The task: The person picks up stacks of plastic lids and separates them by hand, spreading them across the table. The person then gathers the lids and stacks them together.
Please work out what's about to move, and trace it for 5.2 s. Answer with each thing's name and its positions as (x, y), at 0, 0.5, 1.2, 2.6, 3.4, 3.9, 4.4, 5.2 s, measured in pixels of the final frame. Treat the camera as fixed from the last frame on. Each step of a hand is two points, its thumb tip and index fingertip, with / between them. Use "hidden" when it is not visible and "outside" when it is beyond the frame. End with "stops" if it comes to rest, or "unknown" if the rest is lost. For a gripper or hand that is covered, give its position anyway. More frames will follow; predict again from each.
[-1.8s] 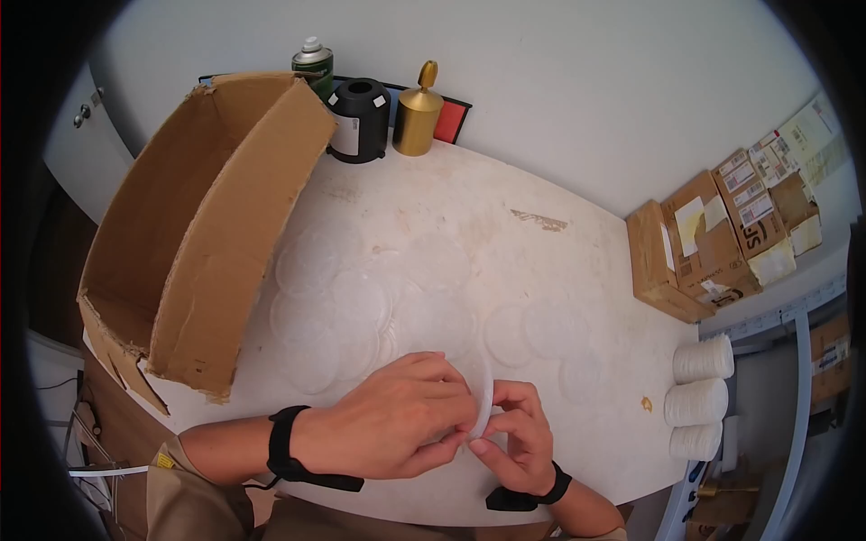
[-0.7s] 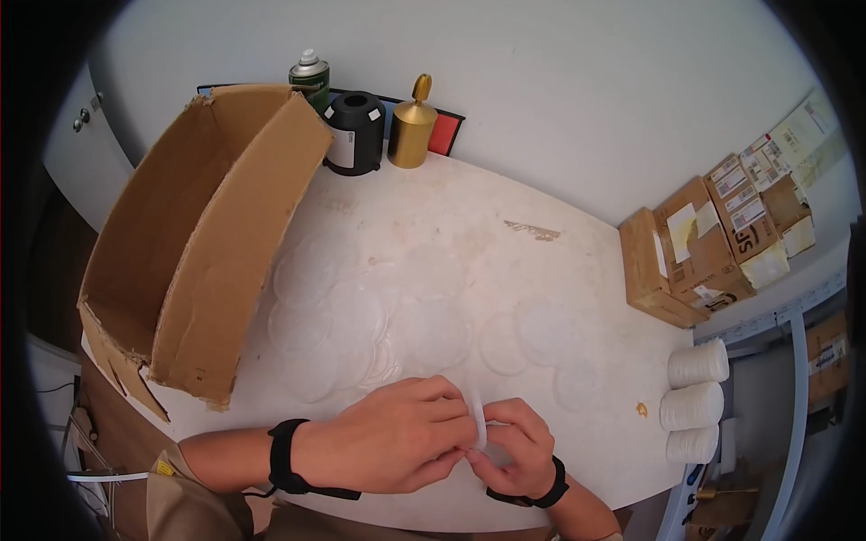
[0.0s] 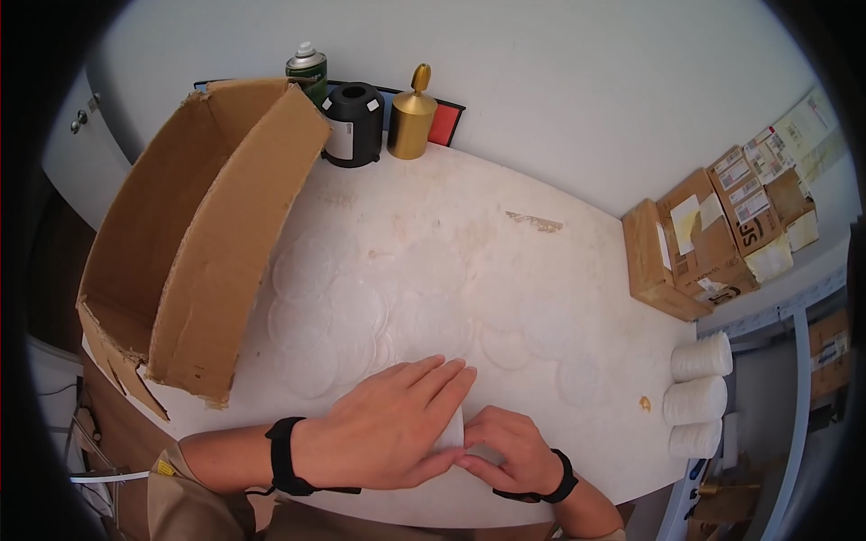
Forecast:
translucent plastic lid: hidden hidden (462, 419) (531, 321) hidden hidden hidden hidden
translucent plastic lid: hidden hidden hidden (478, 422) (529, 325) (529, 325) (529, 325) hidden
translucent plastic lid: hidden hidden hidden hidden hidden (472, 424) (511, 402) hidden
left hand: (454, 447)/(470, 373) (452, 447)/(458, 373) (452, 447)/(466, 370) (449, 450)/(464, 379) (461, 449)/(462, 380) (460, 454)/(467, 396) (457, 454)/(461, 411) (454, 461)/(464, 391)
right hand: (459, 457)/(467, 442) (469, 452)/(470, 444) (468, 455)/(468, 449) (486, 446)/(492, 443) (478, 445)/(474, 444) (475, 436)/(473, 440) (515, 405)/(527, 404) (533, 387)/(546, 379)

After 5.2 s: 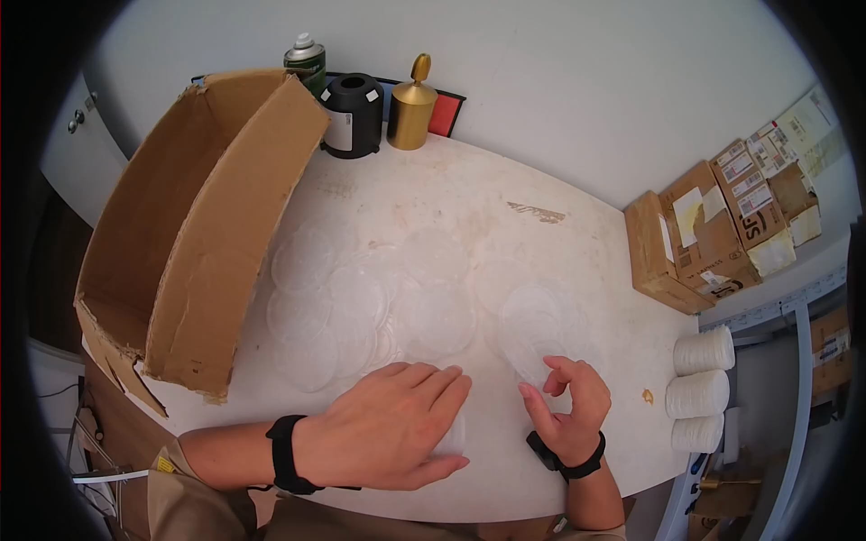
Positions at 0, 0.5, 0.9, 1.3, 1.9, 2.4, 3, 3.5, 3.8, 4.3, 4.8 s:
translucent plastic lid: hidden hidden (466, 423) (486, 406) (480, 396) (480, 394) (487, 400) (530, 350) (530, 324) hidden hidden
translucent plastic lid: hidden hidden hidden hidden hidden hidden (478, 400) (482, 393) (485, 398) (487, 403) (522, 367)
left hand: (456, 455)/(467, 384) (456, 455)/(455, 384) (445, 451)/(456, 380) (446, 450)/(464, 377) (450, 436)/(456, 418) (454, 430)/(454, 422) (453, 435)/(451, 426) (446, 434)/(451, 425) (449, 436)/(452, 426) (453, 444)/(456, 430) (449, 457)/(467, 430)
right hand: (536, 380)/(550, 372) (464, 452)/(472, 446) (473, 447)/(476, 444) (495, 429)/(497, 425) (471, 441)/(478, 435) (465, 441)/(469, 433) (475, 439)/(483, 437) (500, 420)/(520, 404) (461, 444)/(476, 429) (464, 438)/(477, 426) (508, 413)/(517, 412)

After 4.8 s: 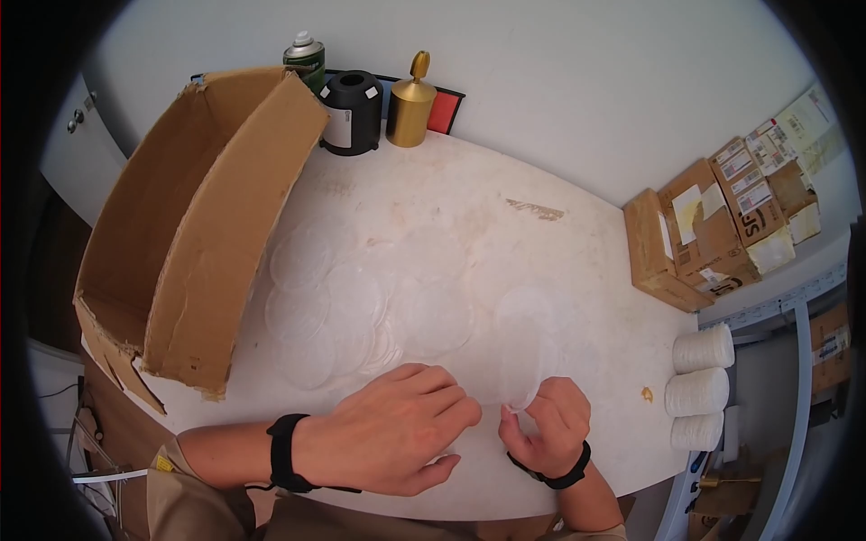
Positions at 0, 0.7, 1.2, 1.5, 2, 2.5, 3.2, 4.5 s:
translucent plastic lid: (521, 362) (538, 345) (538, 345) (538, 345) (538, 345) (538, 345) hidden hidden
translucent plastic lid: hidden hidden (476, 390) (473, 390) (479, 393) (481, 393) (551, 348) hidden
left hand: (448, 454)/(467, 426) (449, 447)/(476, 395) (457, 440)/(464, 398) (453, 436)/(457, 422) (452, 434)/(456, 424) (450, 438)/(452, 430) (447, 435)/(451, 429) (451, 455)/(454, 382)
right hand: (507, 409)/(517, 408) (465, 446)/(474, 440) (487, 431)/(495, 429) (470, 437)/(479, 433) (466, 438)/(476, 434) (466, 441)/(475, 435) (547, 378)/(556, 381) (496, 403)/(523, 336)

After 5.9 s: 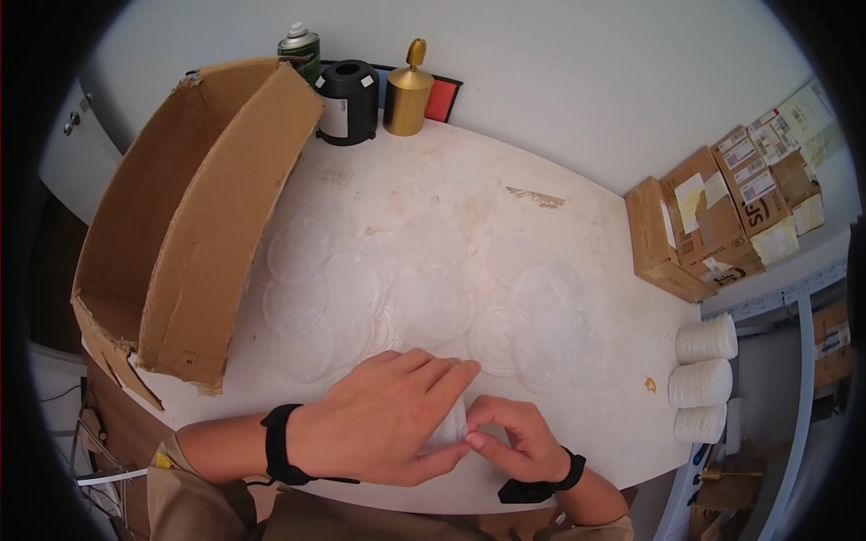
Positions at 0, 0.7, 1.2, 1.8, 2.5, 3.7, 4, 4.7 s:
stack of translucent plastic lids: (447, 425) (447, 426) (444, 425) (444, 431) (431, 441) (429, 446) (433, 446) (434, 439)
translucent plastic lid: hidden hidden (462, 419) (460, 423) (554, 346) hidden hidden hidden
translucent plastic lid: hidden hidden hidden hidden hidden (471, 425) (545, 337) hidden
left hand: (459, 445)/(475, 367) (449, 442)/(470, 370) (444, 442)/(474, 362) (450, 446)/(473, 359) (434, 448)/(462, 370) (434, 450)/(465, 381) (448, 463)/(457, 388) (437, 459)/(445, 378)
right hand: (470, 436)/(469, 435) (473, 437)/(473, 434) (471, 440)/(471, 436) (473, 443)/(470, 440) (554, 382)/(562, 383) (492, 414)/(495, 397) (563, 339)/(569, 324) (516, 355)/(531, 304)

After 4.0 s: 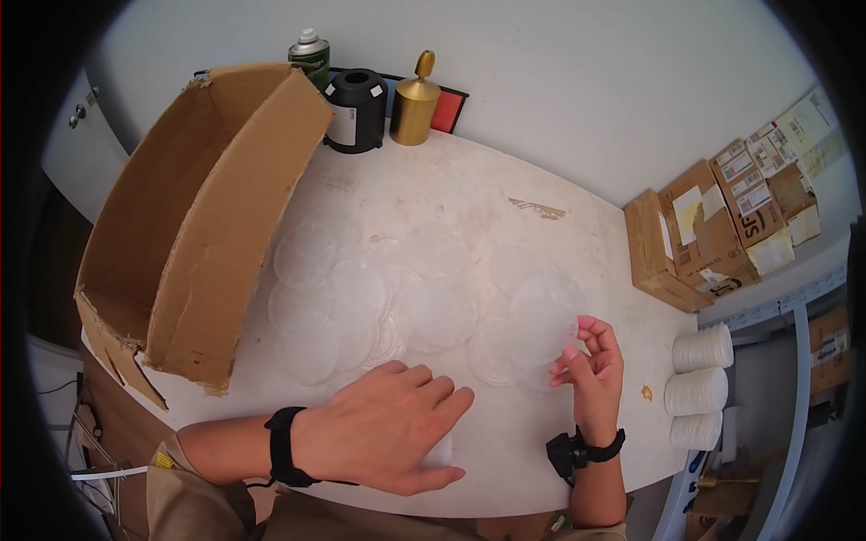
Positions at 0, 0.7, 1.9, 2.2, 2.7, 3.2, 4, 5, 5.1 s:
stack of translucent plastic lids: (437, 449) (437, 442) (450, 441) (452, 437) (450, 441) (452, 442) (451, 445) (459, 453) (459, 453)
translucent plastic lid: hidden hidden hidden (475, 433) (545, 382) (546, 366) (546, 366) hidden hidden
left hand: (451, 466)/(460, 393) (441, 462)/(449, 383) (458, 471)/(495, 385) (458, 465)/(473, 410) (457, 467)/(469, 415) (461, 466)/(462, 417) (460, 466)/(467, 424) (448, 442)/(473, 431) (448, 441)/(473, 430)
right hand: (563, 347)/(569, 333) (517, 362)/(532, 313) (470, 435)/(468, 432) (480, 432)/(480, 433) (542, 388)/(552, 386) (470, 439)/(471, 435) (475, 437)/(471, 439) (475, 439)/(472, 438) (476, 438)/(474, 433)

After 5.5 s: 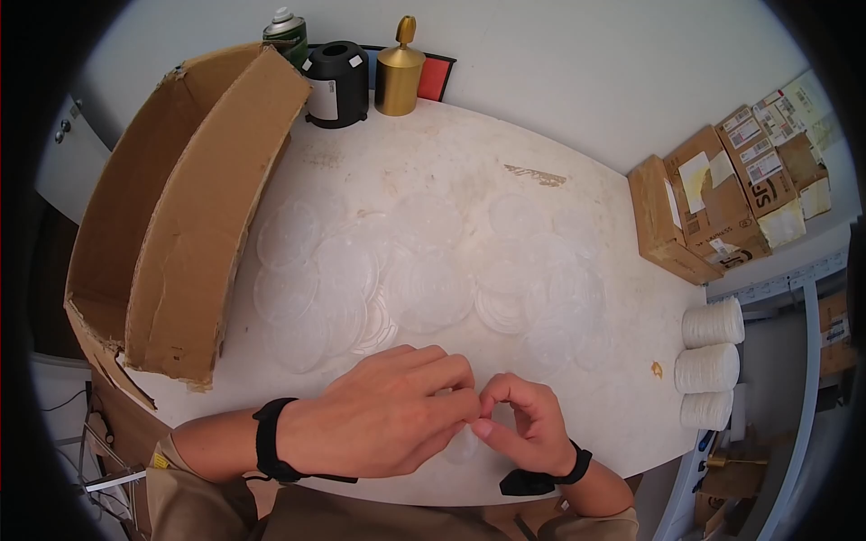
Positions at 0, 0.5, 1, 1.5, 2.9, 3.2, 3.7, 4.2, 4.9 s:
stack of translucent plastic lids: (456, 445) (460, 447) (461, 441) (459, 441) hidden (436, 450) (433, 438) (382, 411) (387, 428)
translucent plastic lid: hidden hidden (484, 400) (480, 408) (483, 372) (526, 323) (500, 267) stops
left hand: (445, 429)/(465, 421) (448, 430)/(463, 425) (443, 422)/(458, 416) (439, 421)/(445, 414) (459, 444)/(452, 416) (452, 458)/(447, 420) (445, 453)/(478, 387) (391, 440)/(412, 382) (395, 477)/(366, 371)
right hand: (477, 422)/(482, 415) (480, 427)/(485, 419) (498, 404)/(506, 395) (483, 428)/(489, 416) (504, 407)/(511, 399) (520, 372)/(533, 356) (453, 446)/(454, 429) (435, 446)/(437, 403) (399, 481)/(411, 428)

